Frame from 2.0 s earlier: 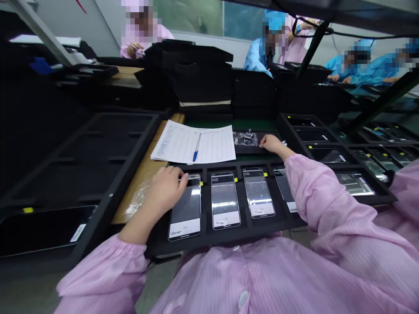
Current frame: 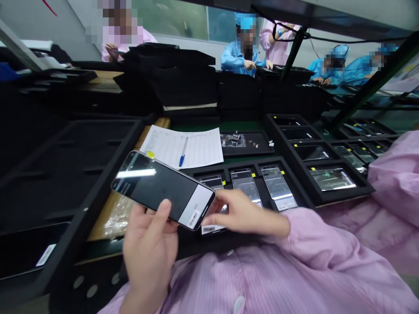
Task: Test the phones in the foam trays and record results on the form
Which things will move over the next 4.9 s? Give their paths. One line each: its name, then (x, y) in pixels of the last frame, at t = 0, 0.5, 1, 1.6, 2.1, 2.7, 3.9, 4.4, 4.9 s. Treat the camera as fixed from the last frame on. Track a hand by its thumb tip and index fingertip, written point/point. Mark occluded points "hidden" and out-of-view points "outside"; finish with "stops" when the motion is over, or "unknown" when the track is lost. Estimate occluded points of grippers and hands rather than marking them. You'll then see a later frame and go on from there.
smartphone with yellow tag: (164, 189) (171, 206) (168, 212) stops
smartphone with yellow tag: (214, 201) (214, 201) (221, 199) (213, 188) (207, 187) (215, 202) stops
smartphone with yellow tag: (246, 187) (246, 187) (246, 187) (246, 187) (246, 187) (246, 187) (248, 182) (239, 173) (242, 176)
small metal plug: hidden hidden (243, 179) (238, 219) hidden hidden hidden hidden hidden
small metal plug: hidden hidden hidden hidden hidden hidden (268, 211) (264, 204) (262, 204)
left hand: (168, 195)/(161, 184) (182, 206)/(181, 193) (222, 205)/(214, 188) (217, 197)/(207, 185) (215, 198)/(202, 184) (248, 207)/(238, 183) (255, 185)/(244, 186) (254, 186)/(241, 178) (254, 185)/(241, 180)
right hand: (201, 223)/(213, 210) (258, 147)/(255, 149) (242, 179)/(239, 175) (237, 222)/(247, 225) (227, 216)/(236, 218) unknown

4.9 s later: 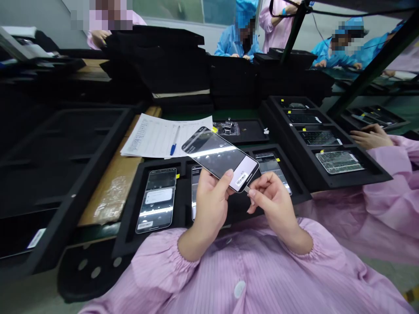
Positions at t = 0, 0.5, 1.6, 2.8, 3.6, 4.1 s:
smartphone with yellow tag: (221, 159) (227, 164) (242, 183) (249, 191) stops
smartphone with yellow tag: (272, 170) (272, 170) (272, 170) hidden (263, 153) (263, 155)
small metal plug: hidden hidden hidden (291, 178) (275, 179) (273, 183)
left hand: (236, 169)/(225, 165) (239, 174)/(229, 168) (242, 189)/(240, 174) unknown
right hand: (247, 191)/(260, 186) (244, 193)/(256, 183) (239, 131)/(242, 127) (298, 177)/(291, 174) (281, 188)/(270, 189) (280, 194)/(269, 195)

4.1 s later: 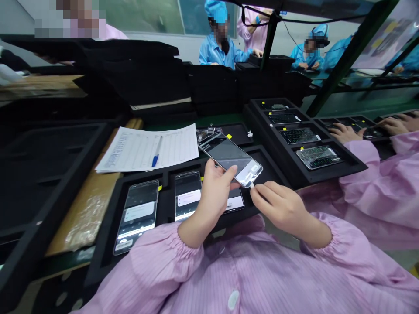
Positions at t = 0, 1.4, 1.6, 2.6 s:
smartphone with yellow tag: (231, 160) (255, 163) (252, 159) (250, 167)
small metal plug: (252, 186) hidden hidden (262, 192)
left hand: (241, 165)/(229, 157) (259, 172)/(247, 162) (260, 172)/(244, 160) (253, 172)/(246, 165)
right hand: (258, 197)/(250, 198) (271, 195)/(268, 181) (259, 194)/(259, 204) (260, 191)/(261, 201)

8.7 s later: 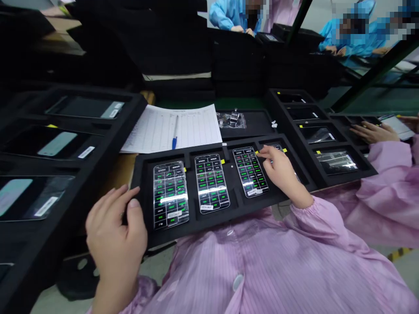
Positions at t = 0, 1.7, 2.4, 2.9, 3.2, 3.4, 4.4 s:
right hand: (267, 162)/(258, 155) (261, 164)/(253, 154) (232, 171)/(221, 165) (283, 157)/(277, 148) (292, 157)/(285, 149) (289, 161)/(282, 154) (17, 195)/outside

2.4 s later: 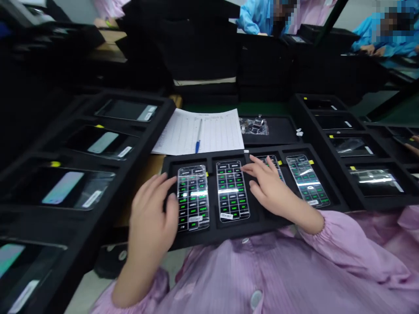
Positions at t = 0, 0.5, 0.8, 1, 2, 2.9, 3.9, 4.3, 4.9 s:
left hand: (175, 194)/(180, 179) (192, 192)/(190, 173) (176, 205)/(177, 176) (123, 238)/(122, 202) outside outside (187, 186)/(192, 172) (189, 189)/(193, 176) (191, 210)/(194, 191)
right hand: (255, 180)/(244, 172) (312, 170)/(305, 159) (321, 171)/(314, 161) (318, 174)/(310, 166) (76, 186)/(60, 186) (109, 130)/(85, 124) (250, 211)/(234, 204) (269, 208)/(253, 201) (296, 191)/(284, 183)

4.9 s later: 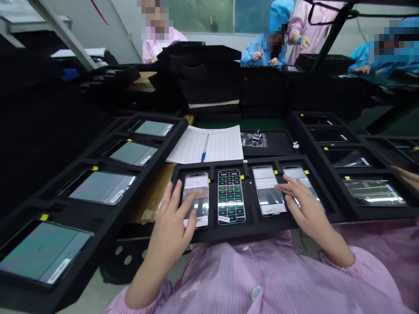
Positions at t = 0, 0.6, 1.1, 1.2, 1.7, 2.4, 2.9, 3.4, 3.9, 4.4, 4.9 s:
left hand: (193, 210)/(197, 194) (245, 185)/(249, 173) (263, 180)/(266, 170) (264, 185)/(268, 175) (266, 189)/(270, 179) (274, 210)/(273, 188) outside (5, 285)/(37, 254) (1, 303)/(43, 266) (49, 283)/(46, 252) (66, 311)/(59, 284)
right hand: (288, 197)/(277, 189) (306, 177)/(295, 170) (313, 186)/(303, 178) (315, 190)/(305, 182) (314, 195)/(307, 195) (257, 158)/(244, 160) (139, 136)/(135, 137) (89, 184)/(86, 193) (125, 181)/(122, 189) (155, 149)/(151, 153) (168, 122)/(163, 125)

